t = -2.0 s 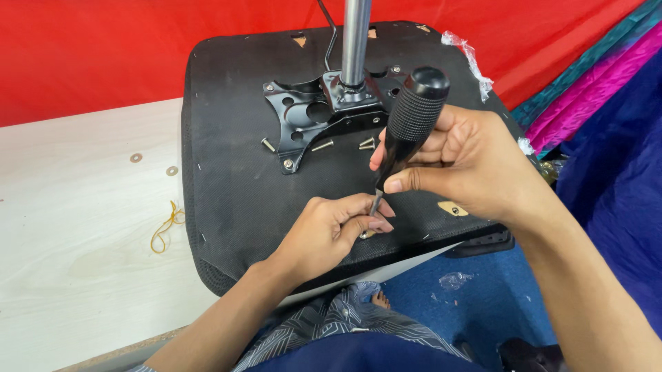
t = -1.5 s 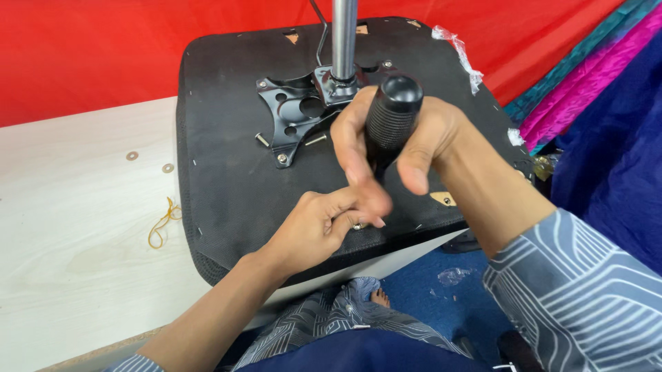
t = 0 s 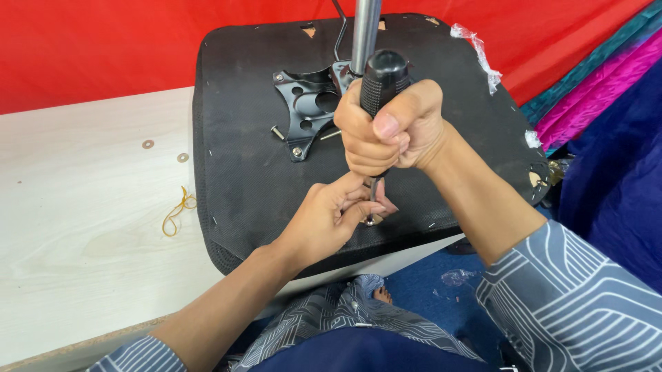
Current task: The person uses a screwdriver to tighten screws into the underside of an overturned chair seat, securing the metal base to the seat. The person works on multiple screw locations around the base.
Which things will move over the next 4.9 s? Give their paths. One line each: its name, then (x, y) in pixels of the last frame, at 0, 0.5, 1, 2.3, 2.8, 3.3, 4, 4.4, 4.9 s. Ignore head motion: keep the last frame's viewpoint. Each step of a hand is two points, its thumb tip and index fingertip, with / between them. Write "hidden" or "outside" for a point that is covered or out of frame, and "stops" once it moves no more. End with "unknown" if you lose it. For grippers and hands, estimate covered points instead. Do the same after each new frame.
black-handled screwdriver: (381, 109) (399, 114) (414, 124) (581, 94) (599, 98) (609, 101) (619, 106) (607, 101) (557, 91)
silver screw: hidden hidden hidden (380, 131) (423, 162) (470, 195) (474, 196) (476, 194) (488, 191)
left hand: (378, 208)/(384, 200) (378, 209)/(385, 194) (382, 208)/(385, 199) (387, 138)/(377, 126) (431, 153)/(437, 143) (467, 198)/(473, 184) (479, 207)/(474, 187) (480, 205)/(477, 189) (474, 199)/(479, 192)
right hand: (394, 126)/(400, 134) (365, 98)/(391, 131) (372, 91)/(392, 133) (592, 36)/(589, 69) (614, 37)/(608, 73) (628, 38)/(625, 70) (620, 51)/(621, 87) (601, 49)/(609, 83) (549, 120)/(527, 65)

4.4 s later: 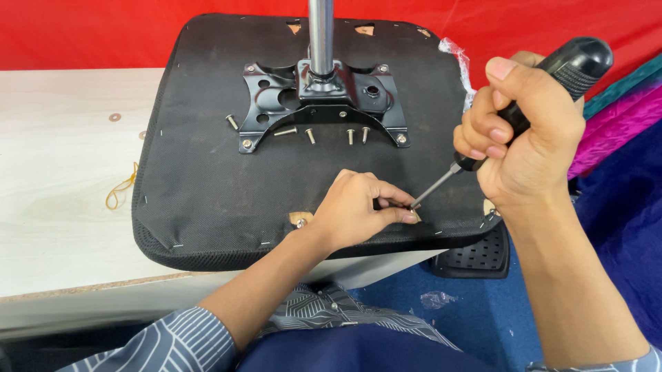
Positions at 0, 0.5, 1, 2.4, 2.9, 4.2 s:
black-handled screwdriver: (509, 122) (463, 107) (463, 102) (467, 119) stops
silver screw: (411, 208) (407, 203) (411, 207) (397, 205) stops
right hand: (504, 67)/(512, 104) (454, 136)/(437, 76) (440, 132)/(450, 83) (458, 156)/(440, 106) (447, 154)/(443, 123) (450, 153)/(449, 113)

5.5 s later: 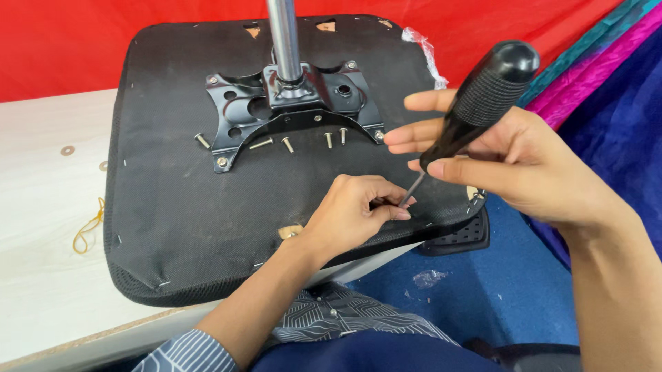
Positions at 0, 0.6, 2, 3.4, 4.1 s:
black-handled screwdriver: (461, 129) (445, 128) (451, 127) (451, 124) (444, 122)
left hand: (401, 213)/(408, 200) (403, 204)/(410, 192) (409, 220)/(398, 206) (402, 219)/(404, 184) (409, 221)/(405, 197)
right hand: (438, 170)/(411, 106) (401, 171)/(414, 131) (420, 168)/(420, 134) (424, 165)/(423, 134) (428, 169)/(429, 119)

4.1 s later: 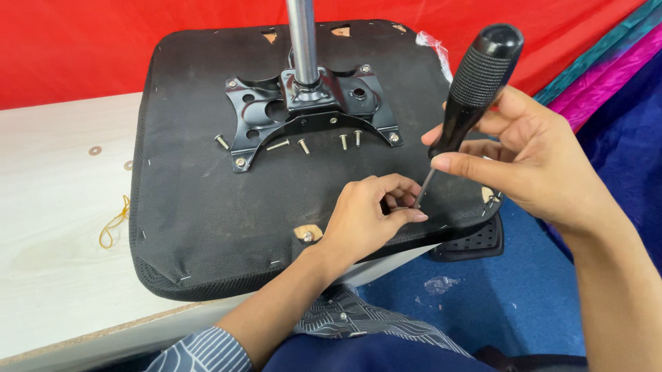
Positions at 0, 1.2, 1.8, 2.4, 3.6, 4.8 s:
black-handled screwdriver: (460, 119) (466, 120) (468, 128) (470, 119) (489, 119) (483, 118)
left hand: (422, 218)/(418, 194) (423, 199)/(434, 191) (430, 201)/(425, 196) (432, 203)/(430, 194) (427, 208)/(430, 196) (433, 211)/(425, 197)
right hand: (443, 165)/(445, 116) (462, 163)/(444, 103) (447, 164)/(446, 132) (457, 164)/(441, 127) (463, 154)/(445, 106) (467, 161)/(450, 129)

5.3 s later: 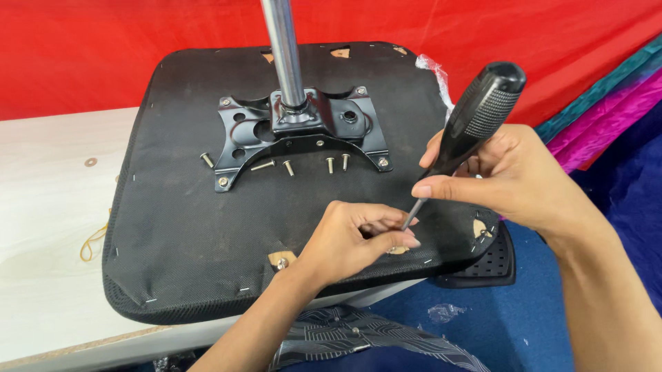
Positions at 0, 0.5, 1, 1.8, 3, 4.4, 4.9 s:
black-handled screwdriver: (456, 147) (438, 166) (444, 164) (433, 155) (432, 147) (454, 164) (443, 163)
left hand: (405, 239)/(409, 226) (409, 242)/(410, 228) (409, 238)/(409, 225) (404, 232)/(409, 225) (409, 226)/(420, 216) (407, 232)/(412, 213) (417, 243)/(405, 197)
right hand: (419, 189)/(419, 164) (417, 213)/(405, 174) (418, 208)/(407, 165) (407, 202)/(402, 174) (398, 186)/(404, 161) (423, 192)/(416, 144) (425, 199)/(424, 144)

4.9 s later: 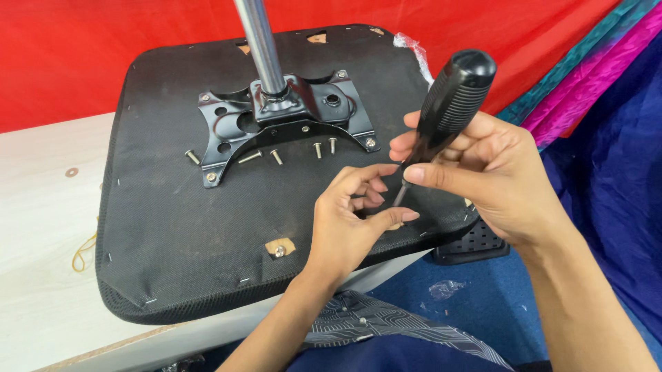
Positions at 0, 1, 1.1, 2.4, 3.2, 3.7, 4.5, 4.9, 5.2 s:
black-handled screwdriver: (432, 134) (422, 139) (422, 135) (418, 145) (410, 137) (425, 145) (435, 121) (422, 131) (410, 128)
left hand: (414, 219)/(397, 174) (405, 212)/(405, 191) (419, 220)/(400, 193) (401, 209)/(406, 201) (400, 206)/(409, 186) (394, 208)/(414, 187) (397, 209)/(407, 191) (397, 210)/(406, 206) (385, 209)/(403, 201)
right hand: (418, 173)/(411, 117) (426, 171)/(404, 98) (422, 173)/(409, 89) (412, 181)/(400, 142) (410, 179)/(395, 132) (426, 175)/(382, 119) (420, 162)/(409, 108) (402, 150)/(386, 126) (437, 118)/(395, 158)

